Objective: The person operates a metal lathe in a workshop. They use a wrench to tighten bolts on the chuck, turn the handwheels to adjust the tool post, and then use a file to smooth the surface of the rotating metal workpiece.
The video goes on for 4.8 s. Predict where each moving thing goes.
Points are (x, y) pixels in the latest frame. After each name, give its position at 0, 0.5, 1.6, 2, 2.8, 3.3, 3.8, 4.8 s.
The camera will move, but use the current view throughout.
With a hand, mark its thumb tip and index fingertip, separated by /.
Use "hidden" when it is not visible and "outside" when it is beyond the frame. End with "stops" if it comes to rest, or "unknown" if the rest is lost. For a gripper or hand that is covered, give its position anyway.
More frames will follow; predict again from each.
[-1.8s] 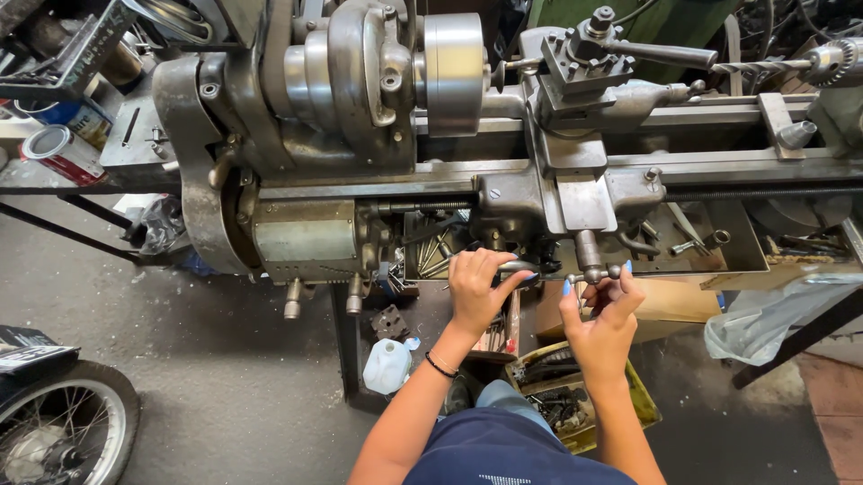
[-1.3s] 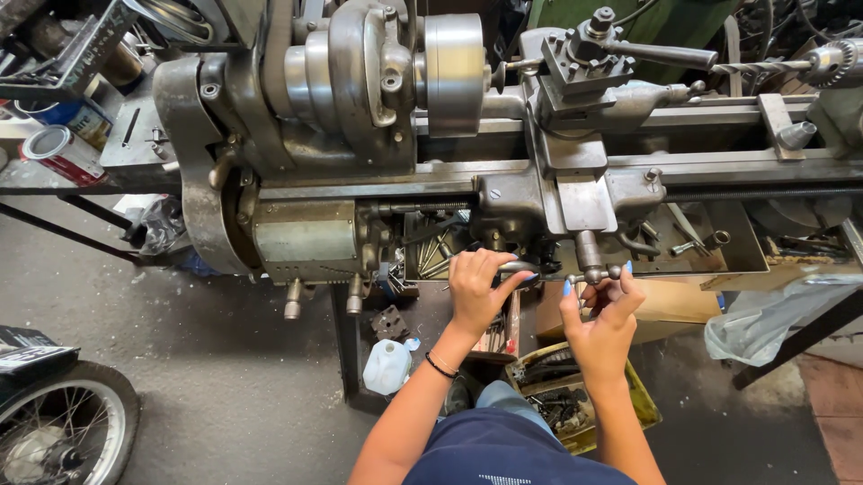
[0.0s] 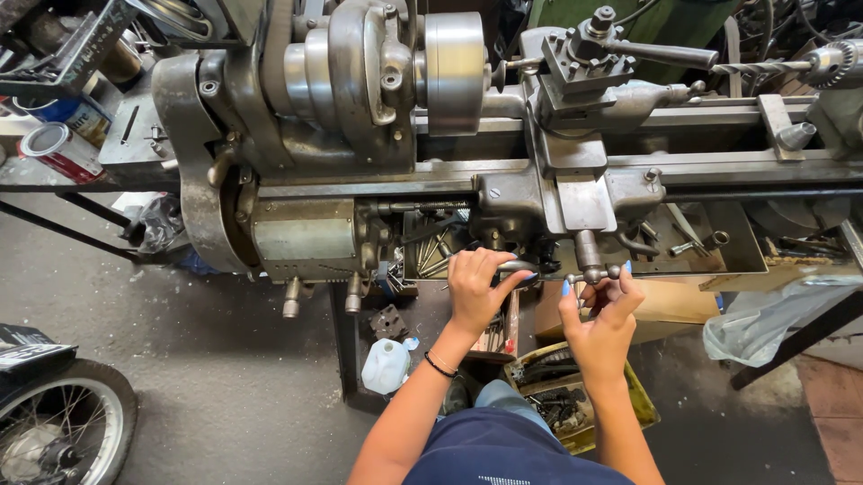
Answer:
right hand: (570, 289)/(620, 270) (571, 290)/(621, 270) (570, 289)/(619, 270) (571, 289)/(620, 269) (570, 290)/(621, 269) (571, 291)/(621, 270) (572, 290)/(620, 268) (568, 292)/(588, 268)

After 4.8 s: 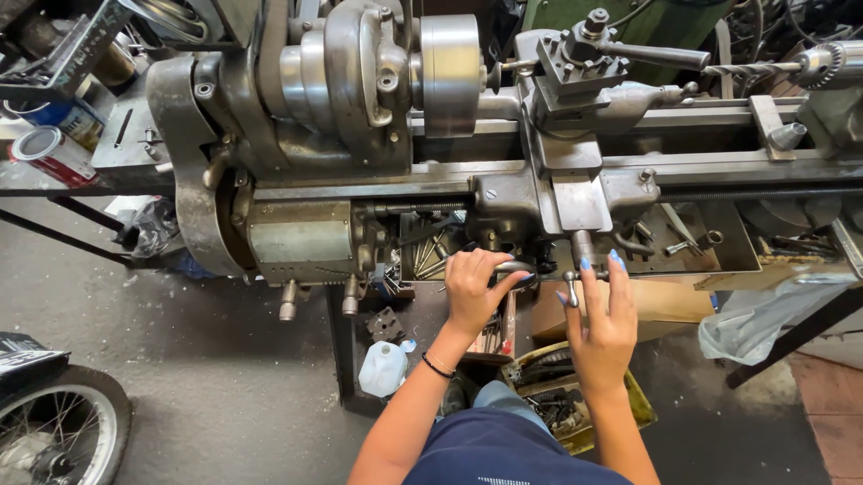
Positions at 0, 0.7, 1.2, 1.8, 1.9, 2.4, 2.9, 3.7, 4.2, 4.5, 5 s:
left hand: (526, 275)/(509, 260) (527, 275)/(509, 261) (527, 274)/(509, 261) (527, 275)/(509, 261) (527, 275)/(509, 261) (527, 275)/(508, 261) (527, 275)/(509, 261) (524, 274)/(514, 261) (546, 272)/(526, 267) (553, 270)/(527, 267) (540, 279)/(532, 266)
right hand: (563, 292)/(583, 267) (553, 296)/(591, 264) (554, 297)/(566, 272) (557, 298)/(566, 273) (558, 298)/(566, 273) (560, 297)/(566, 274) (560, 298)/(564, 275) (518, 292)/(536, 270) (523, 286)/(526, 276) (526, 285)/(526, 274) (576, 298)/(565, 299)

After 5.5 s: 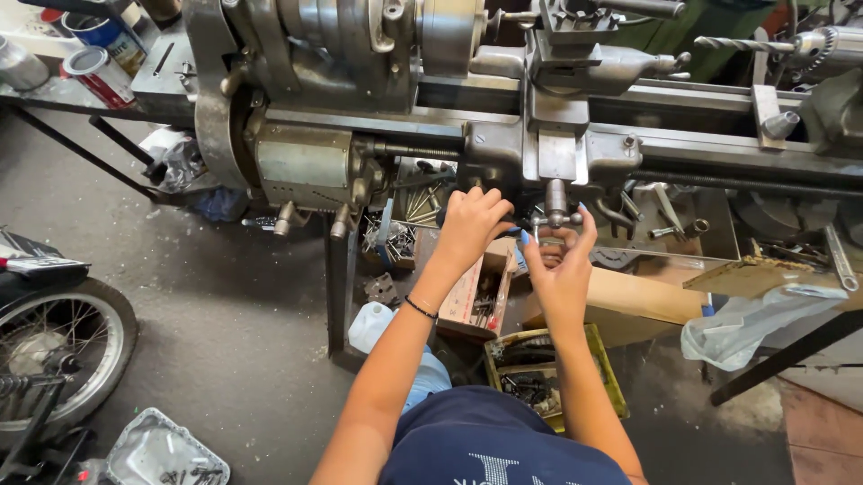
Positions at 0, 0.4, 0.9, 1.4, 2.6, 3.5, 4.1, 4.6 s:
right hand: (527, 239)/(583, 209) (529, 239)/(581, 209) (530, 239)/(580, 206) (529, 240)/(580, 207) (538, 226)/(529, 239) (525, 234)/(533, 250) (567, 220)/(564, 245) (570, 221)/(570, 244)

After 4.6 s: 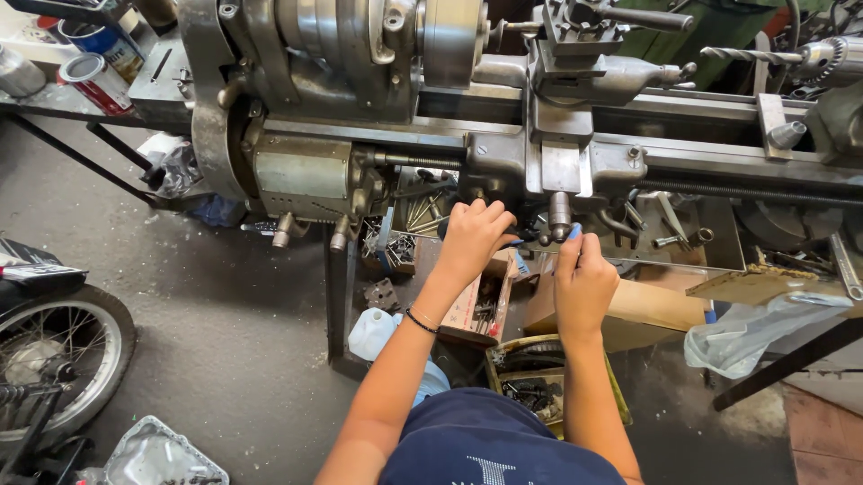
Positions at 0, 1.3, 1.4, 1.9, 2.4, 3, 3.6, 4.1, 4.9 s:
right hand: (574, 236)/(574, 259) (570, 232)/(576, 238) (571, 232)/(576, 237) (543, 234)/(584, 226) (546, 239)/(573, 221) (568, 250)/(555, 213) (534, 242)/(544, 217) (536, 237)/(539, 218) (541, 241)/(539, 222)

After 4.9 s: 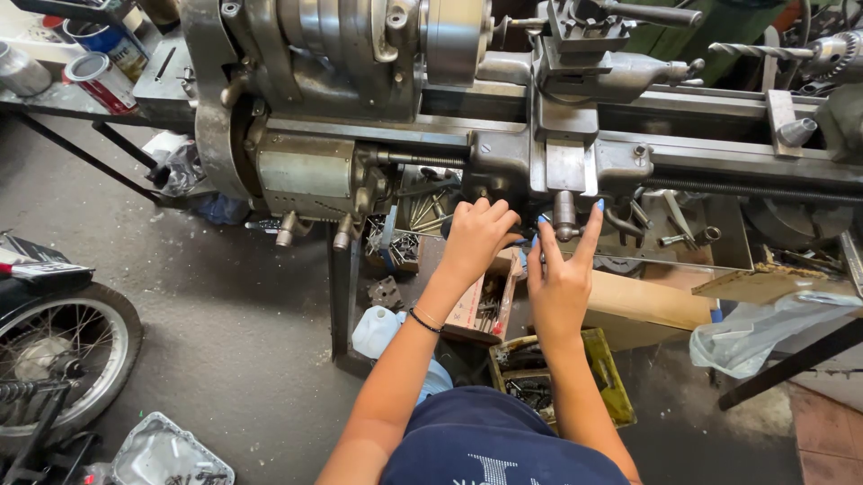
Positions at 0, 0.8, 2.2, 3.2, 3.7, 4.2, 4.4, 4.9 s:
left hand: (522, 237)/(509, 225) (521, 237)/(509, 224) (521, 237)/(510, 224) (520, 239)/(509, 224) (520, 239)/(509, 224) (520, 238)/(510, 224) (520, 239)/(509, 224) (519, 235)/(516, 199)
right hand: (542, 241)/(540, 222) (542, 241)/(540, 223) (541, 242)/(541, 223) (573, 243)/(582, 214) (583, 253)/(580, 244) (533, 244)/(541, 248) (566, 237)/(568, 251) (537, 271)/(543, 277)

